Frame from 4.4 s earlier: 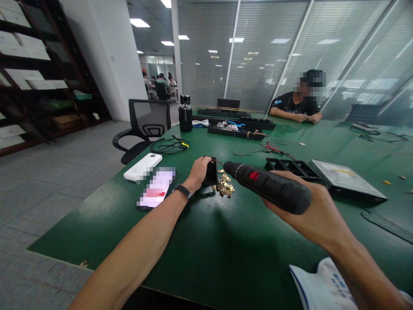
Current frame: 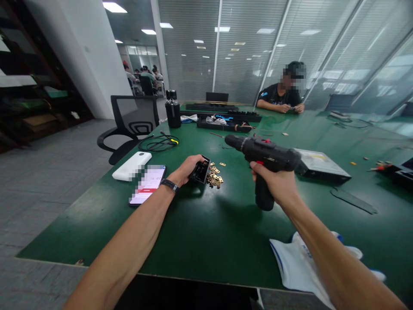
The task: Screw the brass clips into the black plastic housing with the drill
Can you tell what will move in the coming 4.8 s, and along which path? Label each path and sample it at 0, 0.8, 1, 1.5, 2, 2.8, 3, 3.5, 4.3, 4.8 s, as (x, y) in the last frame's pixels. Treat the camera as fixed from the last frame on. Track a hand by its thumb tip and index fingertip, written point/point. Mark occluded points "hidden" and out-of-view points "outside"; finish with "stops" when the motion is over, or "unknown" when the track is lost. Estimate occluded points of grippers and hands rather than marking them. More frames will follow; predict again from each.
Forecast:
black cordless drill: (265, 159) (255, 163) (244, 164) (257, 165) (252, 167) (252, 168) (247, 172) (232, 183) (227, 189) (225, 189)
small black plastic housing: (200, 171) (198, 165) (197, 163) (203, 168) (192, 158) (195, 155) (193, 154) (192, 154) (193, 155) (194, 158)
right hand: (248, 164)/(254, 168) (242, 168)/(243, 165) (239, 174)/(235, 164) (241, 174)/(241, 172) (236, 178)/(238, 187) (236, 181)/(232, 175) unknown

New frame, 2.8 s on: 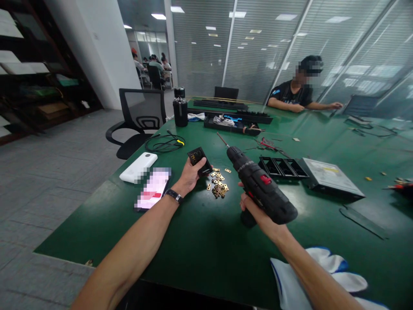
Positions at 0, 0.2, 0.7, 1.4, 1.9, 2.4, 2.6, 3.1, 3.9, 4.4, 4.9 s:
black cordless drill: (259, 184) (254, 188) (237, 198) (232, 202) (229, 203) (236, 202) (243, 195) stops
left hand: (208, 159)/(201, 157) (205, 156)/(201, 156) (186, 147)/(202, 153) (189, 151)/(200, 155) (190, 151)/(199, 158) (191, 151)/(203, 161) (193, 152)/(205, 164) (191, 154)/(198, 162) (193, 154)/(199, 163) (190, 154)/(195, 159) (188, 154)/(194, 158)

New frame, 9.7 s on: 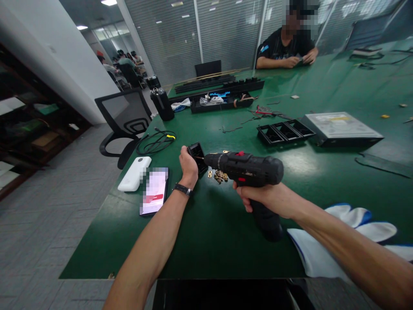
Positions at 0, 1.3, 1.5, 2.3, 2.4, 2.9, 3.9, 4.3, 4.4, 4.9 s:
right hand: (237, 193)/(235, 190) (238, 194)/(235, 192) (236, 193)/(233, 190) (235, 192)/(235, 193) (235, 193)/(236, 194) (236, 193)/(235, 191) (237, 194)/(224, 178) (233, 191)/(226, 181) (233, 192)/(227, 183) (234, 191)/(232, 189)

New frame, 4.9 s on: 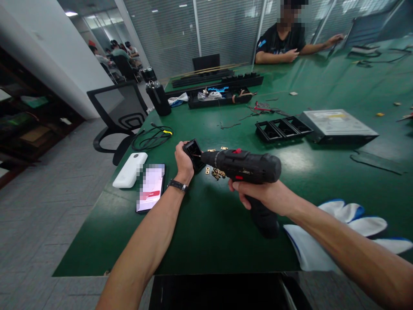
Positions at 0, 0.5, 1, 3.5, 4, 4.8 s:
right hand: (232, 188)/(230, 186) (232, 188)/(232, 188) (232, 190)/(225, 180) (235, 189)/(220, 171) (233, 190)/(223, 179) (233, 191)/(227, 185)

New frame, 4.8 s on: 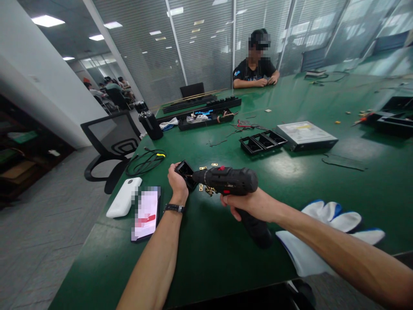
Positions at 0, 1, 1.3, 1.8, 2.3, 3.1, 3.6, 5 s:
right hand: (224, 205)/(219, 200) (225, 205)/(223, 206) (225, 204)/(222, 204) (224, 206)/(219, 200) (224, 205)/(217, 200) (223, 205)/(216, 202) (223, 204)/(211, 192) (224, 205)/(214, 191)

